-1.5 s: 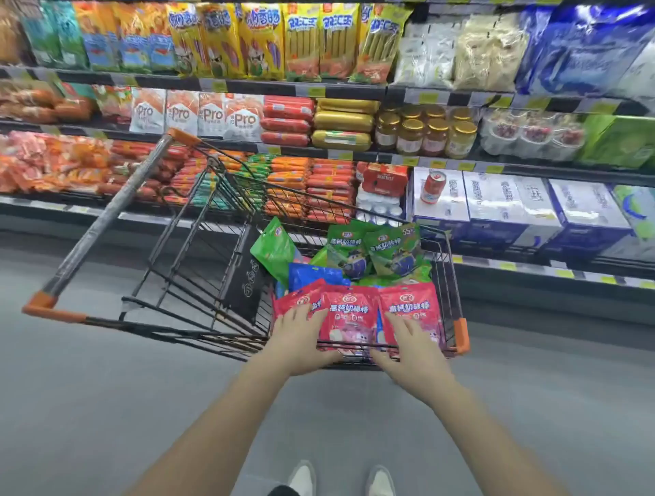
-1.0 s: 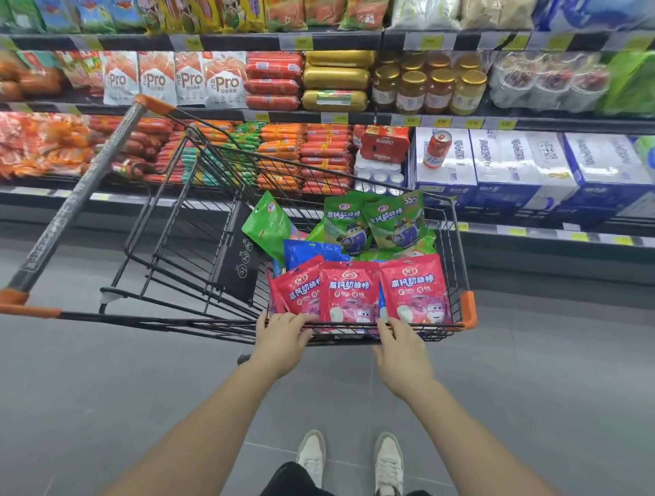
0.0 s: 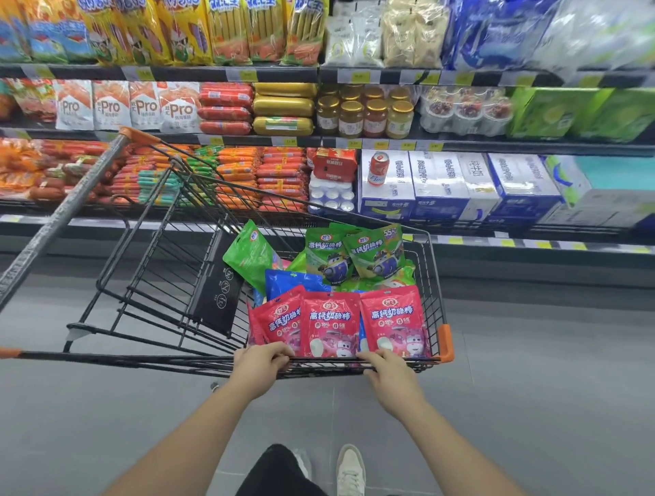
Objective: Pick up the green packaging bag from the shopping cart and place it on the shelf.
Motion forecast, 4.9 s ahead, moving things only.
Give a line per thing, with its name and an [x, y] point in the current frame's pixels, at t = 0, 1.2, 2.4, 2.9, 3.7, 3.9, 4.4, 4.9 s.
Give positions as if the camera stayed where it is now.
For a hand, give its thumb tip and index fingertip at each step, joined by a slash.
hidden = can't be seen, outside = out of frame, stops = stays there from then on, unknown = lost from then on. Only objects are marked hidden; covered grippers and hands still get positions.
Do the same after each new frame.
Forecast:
black wire shopping cart: [256, 274] [369, 278] [502, 263] [532, 267] [542, 276] stops
green cheese stick bag: [330, 256] [330, 256] [330, 256] [330, 256] [330, 256] [330, 256] [330, 256] [580, 249]
green cheese stick bag: [376, 253] [376, 253] [376, 253] [376, 253] [376, 253] [376, 253] [376, 253] [643, 231]
left hand: [284, 353]/[292, 359] [435, 359]/[443, 362] [637, 336]/[637, 339] outside outside outside [651, 250]/[603, 242] [589, 252]/[556, 249]
right hand: [367, 368]/[358, 352] [512, 364]/[501, 358] outside outside outside outside outside outside

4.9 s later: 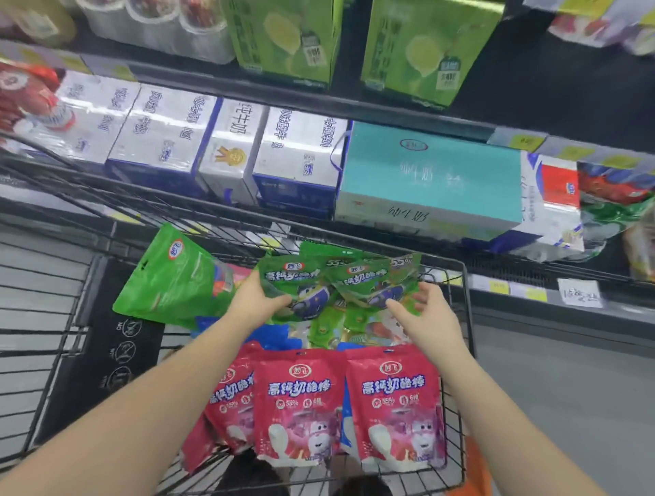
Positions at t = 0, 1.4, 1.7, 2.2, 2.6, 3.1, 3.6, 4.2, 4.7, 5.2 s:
green cheese stick bag: [295, 287] [258, 287] [254, 285] [298, 254] [440, 277] outside outside [541, 120] [541, 87] [515, 88]
green cheese stick bag: [374, 281] [368, 285] [370, 293] [484, 271] [651, 377] outside outside outside outside [654, 99]
left hand: [293, 298]/[266, 280] [245, 303]/[242, 297] [243, 302]/[238, 297] [274, 278]/[274, 268] [457, 332]/[429, 315] outside outside [577, 147]/[541, 139] [543, 137]/[523, 118] [527, 137]/[494, 97]
right hand: [387, 299]/[416, 282] [389, 296]/[401, 277] [397, 302]/[394, 300] [536, 319]/[505, 295] outside outside outside outside [639, 146]/[634, 130] [647, 118]/[637, 102]

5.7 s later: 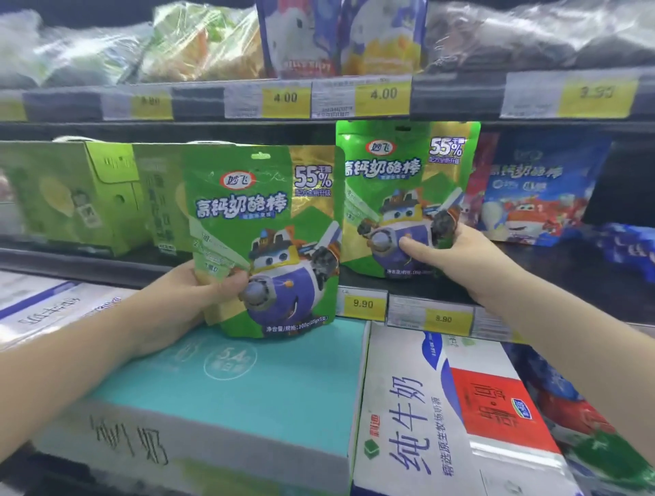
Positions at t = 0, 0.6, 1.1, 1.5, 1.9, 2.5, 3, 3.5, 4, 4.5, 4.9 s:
green cheese stick bag: [266, 240] [265, 241] [268, 239] [279, 242] [330, 199] [356, 194] [353, 187] [350, 185] [352, 187] [345, 208] [345, 208]
green cheese stick bag: [402, 199] [373, 187] [377, 183] [375, 185] hidden hidden hidden hidden hidden hidden hidden
left hand: [258, 287]/[267, 275] [251, 303]/[268, 276] [252, 295]/[264, 276] [268, 287]/[263, 287] [319, 215]/[298, 224] [349, 264]/[310, 175] [350, 243]/[321, 176] [347, 236]/[320, 176] [342, 236]/[323, 188] [355, 245]/[346, 187] [298, 212]/[297, 142]
right hand: [399, 239]/[407, 237] [368, 215]/[392, 213] [362, 210]/[390, 211] [374, 229]/[409, 218] [395, 209]/[388, 207] [365, 259]/[408, 168] [354, 241]/[393, 173] [355, 238]/[388, 177] [365, 239]/[389, 184] [374, 261]/[383, 204] [365, 192]/[354, 128]

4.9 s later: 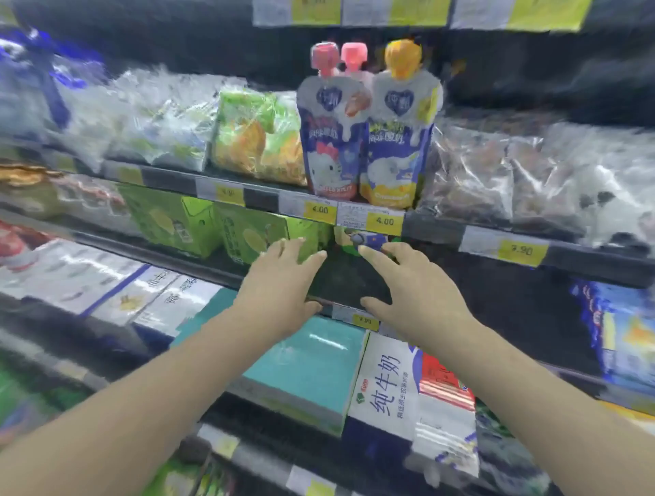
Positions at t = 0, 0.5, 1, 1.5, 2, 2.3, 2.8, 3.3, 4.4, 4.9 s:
green cheese stick bag: hidden hidden [85, 429] [85, 429] [85, 429] [85, 429] [85, 429] [85, 429] [123, 452] [92, 437]
left hand: [323, 299]/[325, 242] [183, 232]/[201, 100] unknown
right hand: [362, 295]/[363, 240] [258, 216]/[272, 70] unknown

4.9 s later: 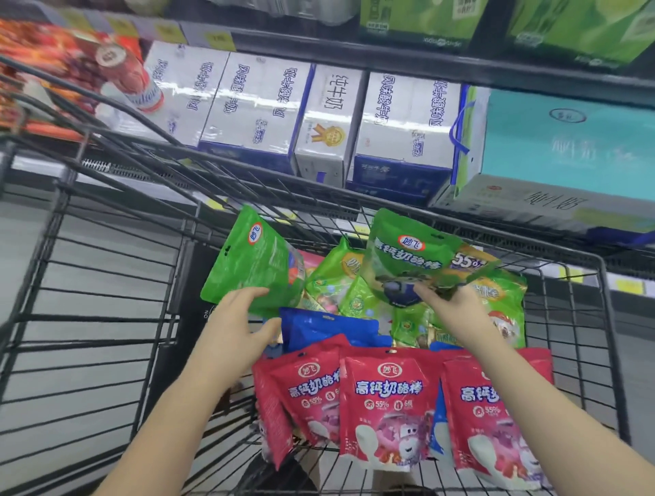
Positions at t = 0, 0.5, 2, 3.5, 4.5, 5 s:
green cheese stick bag: [420, 261] [416, 264] [410, 261] hidden hidden outside
green cheese stick bag: [256, 264] [254, 265] [310, 261] outside outside outside
left hand: [278, 322]/[269, 289] [264, 314]/[247, 314] [303, 272]/[298, 256] unknown
right hand: [415, 283]/[417, 288] [411, 296]/[410, 296] [404, 293]/[403, 289] unknown

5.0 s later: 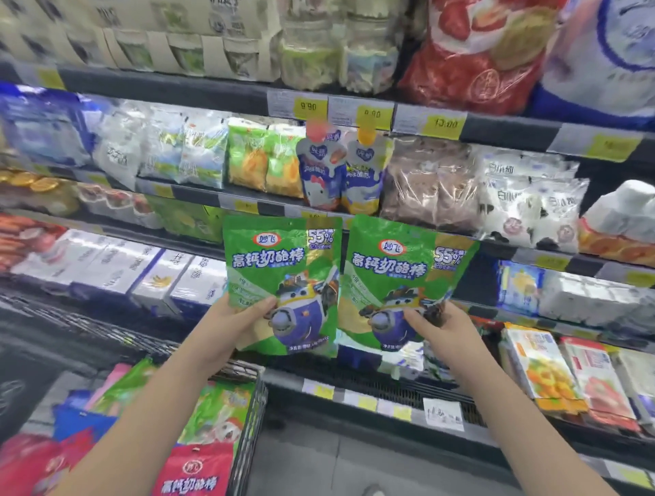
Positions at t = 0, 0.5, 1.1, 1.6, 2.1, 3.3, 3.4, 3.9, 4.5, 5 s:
green cheese stick bag: [401, 284] [376, 275] [363, 272] [365, 238] [358, 226] [346, 220] [349, 232] hidden hidden hidden
green cheese stick bag: [283, 284] [295, 273] [291, 276] [288, 277] [289, 275] [289, 271] [297, 272] [341, 243] [345, 232] [344, 220]
left hand: [279, 296]/[277, 284] [294, 289]/[287, 275] [289, 296]/[288, 276] [288, 297]/[296, 290] [291, 297]/[297, 286] [295, 295]/[296, 283] [299, 294]/[298, 283] [336, 256]/[332, 252] [339, 252]/[321, 217] [336, 241]/[317, 212]
right hand: [404, 307]/[407, 309] [382, 294]/[382, 290] [367, 283]/[367, 283] [362, 249]/[372, 240] [351, 240]/[363, 234] [351, 244]/[375, 234] [354, 255]/[370, 241] [344, 266]/[367, 237] [343, 258]/[367, 226] [342, 248]/[368, 215]

